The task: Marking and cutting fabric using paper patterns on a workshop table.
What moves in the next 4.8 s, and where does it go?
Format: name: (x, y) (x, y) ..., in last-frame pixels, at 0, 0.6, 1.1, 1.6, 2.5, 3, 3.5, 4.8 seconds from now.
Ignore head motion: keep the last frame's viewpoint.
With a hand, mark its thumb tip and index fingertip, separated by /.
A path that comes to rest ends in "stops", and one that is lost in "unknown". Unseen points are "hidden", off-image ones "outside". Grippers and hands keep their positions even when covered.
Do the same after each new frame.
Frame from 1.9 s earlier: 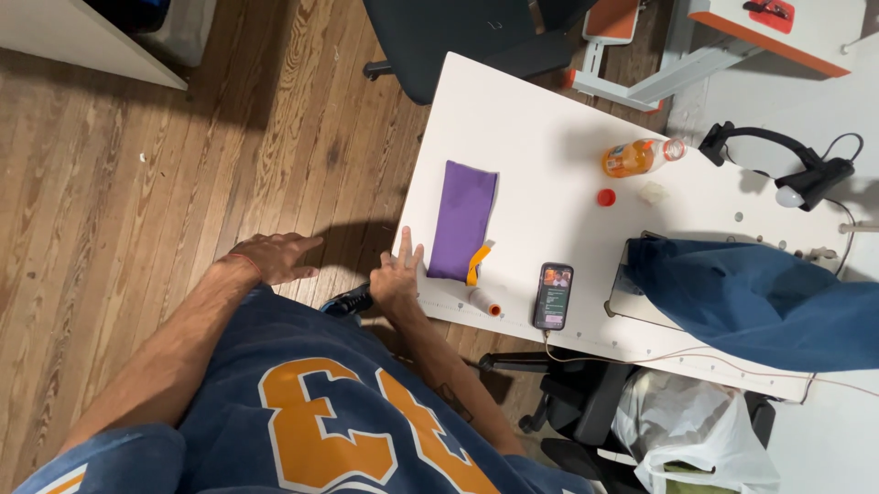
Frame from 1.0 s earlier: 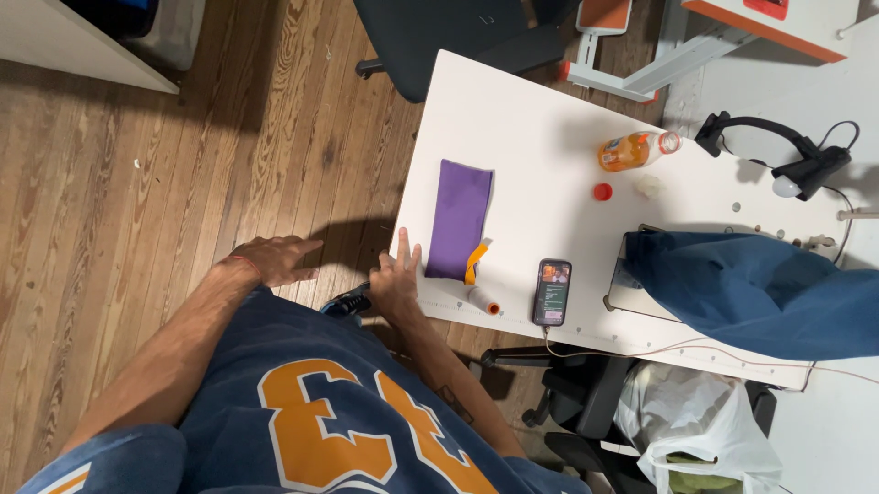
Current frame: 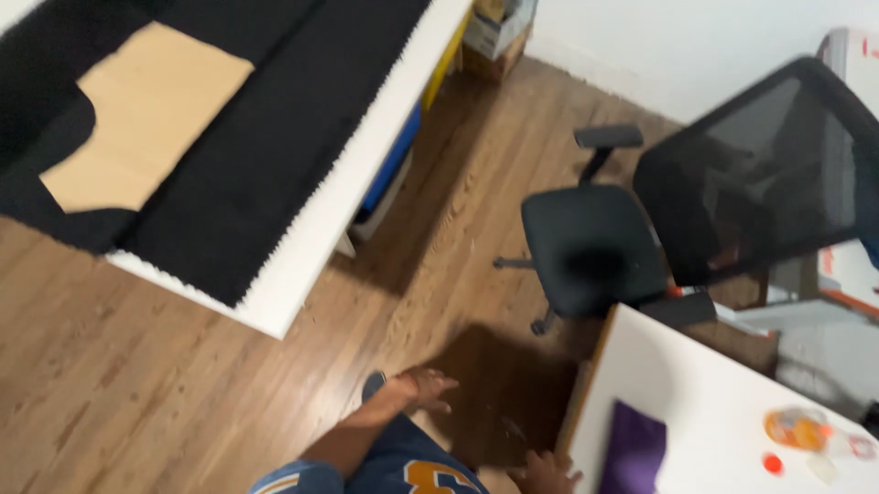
green transparent ruler: hidden outside outside outside (176, 41) (158, 39) (153, 39) (149, 14)
tan paper bodice pattern: (148, 117) (148, 117) (148, 117) (148, 117) (235, 100) (223, 94) (222, 93) (229, 92)
left hand: (448, 413)/(457, 382) (443, 309)/(456, 285) unknown
right hand: (508, 475)/(531, 456) (471, 295)/(472, 288) outside outside (261, 115)/(245, 111) (288, 122)/(232, 98) (288, 126)/(230, 102) (302, 95)/(293, 90)

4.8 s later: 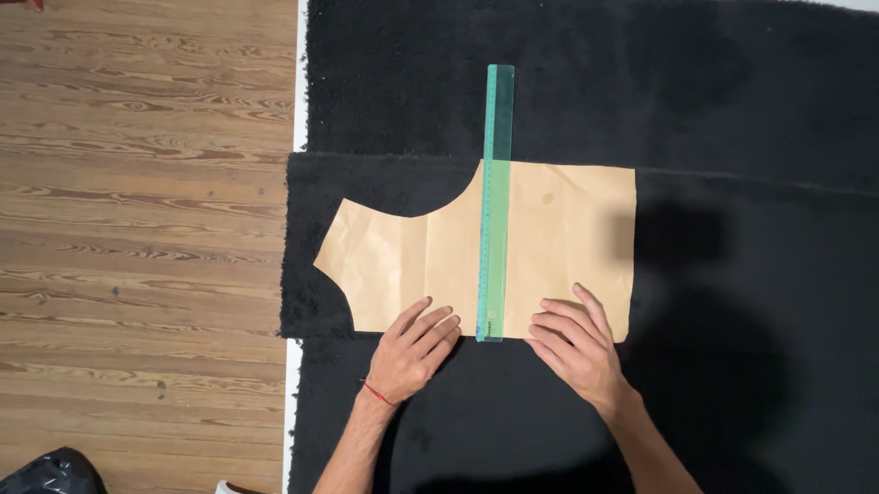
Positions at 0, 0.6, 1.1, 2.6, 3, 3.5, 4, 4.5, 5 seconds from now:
tan paper bodice pattern: (488, 257) (491, 257) (492, 258) (495, 257) (487, 256) (447, 256) stops
left hand: (449, 342)/(454, 330) (452, 341)/(454, 332) (451, 341)/(455, 329) (444, 333)/(448, 321) (422, 335)/(411, 290) (458, 317)/(434, 258) (500, 287)/(480, 226) (500, 289)/(482, 229) (503, 296)/(488, 233)
right hand: (532, 340)/(534, 331) (533, 339)/(535, 338) (534, 345)/(538, 335) (569, 333)/(572, 328) (573, 334)/(585, 314) (563, 306)/(583, 270) (510, 240)/(531, 186) (498, 220)/(498, 188) (480, 209)/(472, 185)

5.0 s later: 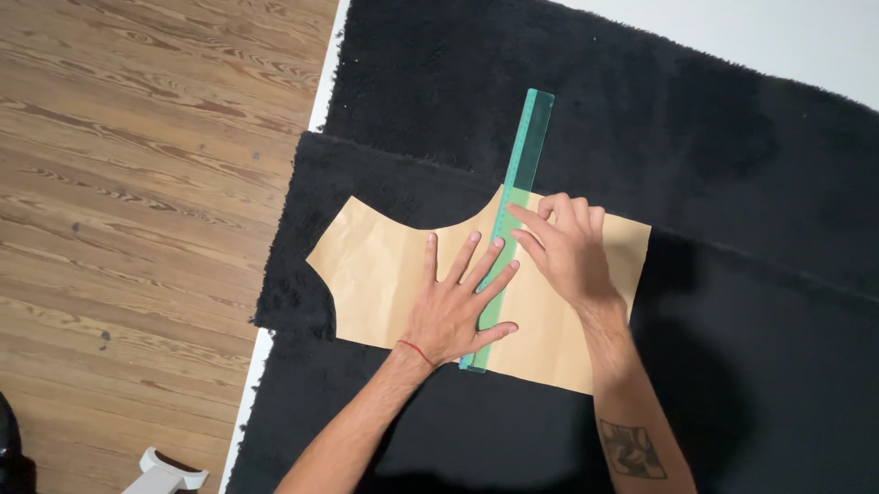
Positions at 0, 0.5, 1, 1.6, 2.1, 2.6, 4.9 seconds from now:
left hand: (521, 328)/(517, 260) (522, 330)/(519, 263) (529, 336)/(526, 270) (559, 453)/(574, 389) outside/(636, 449) outside outside
right hand: (514, 234)/(511, 208) (503, 232)/(496, 206) (583, 290)/(585, 264) (676, 381)/(683, 366) (709, 404)/(722, 391) unknown

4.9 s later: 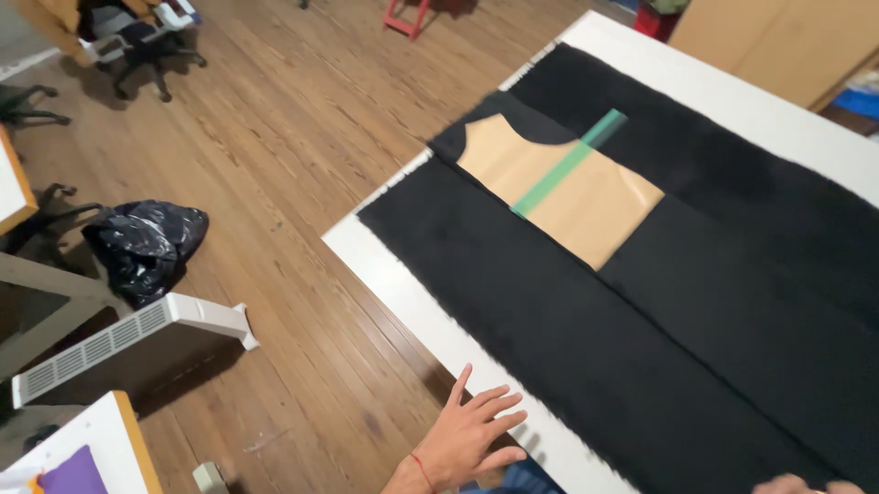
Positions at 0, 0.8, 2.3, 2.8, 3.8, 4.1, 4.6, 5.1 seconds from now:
tan paper bodice pattern: (556, 185) (524, 146) (523, 159) (515, 141) (510, 136) stops
gold-handled scissors: hidden (633, 249) (626, 258) (619, 237) (658, 202) (601, 198) (419, 210) (418, 211)
left hand: (524, 454)/(522, 416) (441, 151)/(436, 157) (440, 164)/(430, 170) (433, 158)/(422, 164) (439, 168)/(442, 154) (432, 155)/(435, 137) (425, 157)/(437, 139) (422, 177)/(427, 166)
right hand: outside/(864, 484) (598, 250)/(619, 263) (586, 256)/(607, 270) (588, 234)/(605, 248) (638, 188)/(637, 200) (587, 201)/(563, 216) (412, 211)/(398, 232) (414, 211)/(400, 230)

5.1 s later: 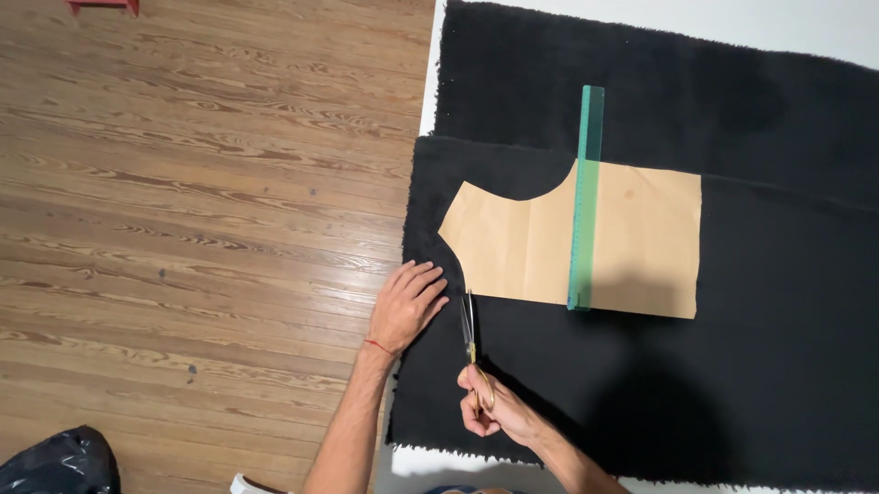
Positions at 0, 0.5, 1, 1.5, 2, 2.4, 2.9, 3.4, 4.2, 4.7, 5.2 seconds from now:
gold-handled scissors: (471, 353) (464, 357) (456, 341) (451, 331) (450, 328) (449, 340) (453, 339) (455, 337) (458, 330) (461, 329) (468, 365)
left hand: (444, 300)/(443, 281) (440, 294)/(444, 279) (440, 294)/(445, 279) (440, 295)/(443, 281) (441, 295)/(442, 280) (438, 291)/(443, 275) (437, 296)/(439, 268) (442, 295)/(446, 278) (447, 297)/(459, 237) (448, 298)/(457, 242) (436, 287)/(436, 245)
right hand: (474, 363)/(467, 391) (465, 371)/(461, 398) (452, 355)/(447, 379) (445, 344)/(439, 366) (442, 344)/(444, 365) (444, 353)/(442, 379) (446, 356)/(446, 378) (447, 351)/(445, 374) (450, 342)/(439, 360) (452, 342)/(446, 363) (457, 391)/(464, 401)

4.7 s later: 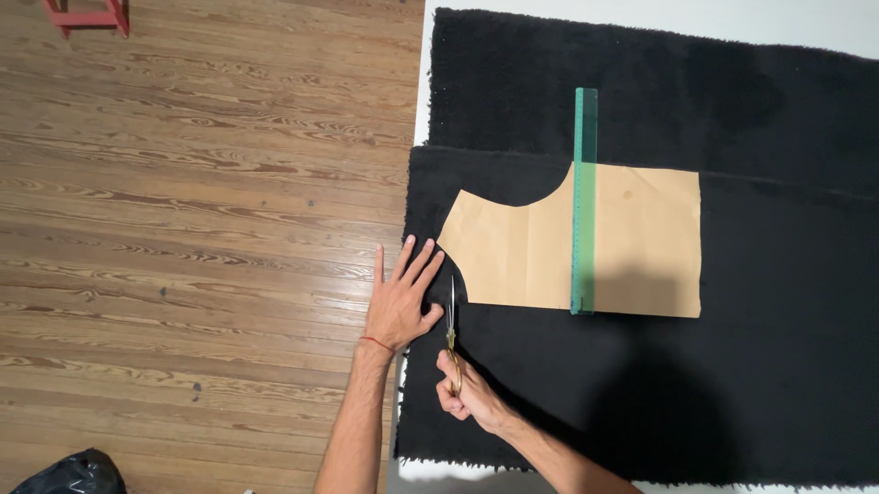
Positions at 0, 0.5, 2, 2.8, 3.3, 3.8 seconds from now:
gold-handled scissors: (452, 338) (462, 374) (529, 363) hidden hidden hidden
left hand: (436, 307)/(440, 251) (424, 298)/(419, 256) (487, 309)/(490, 278) (695, 316)/(704, 292) (792, 319)/(802, 298) (727, 319)/(724, 302)
right hand: (443, 351)/(440, 372) (452, 400)/(460, 409) (561, 380)/(565, 358) (787, 407)/(794, 395) outside outside

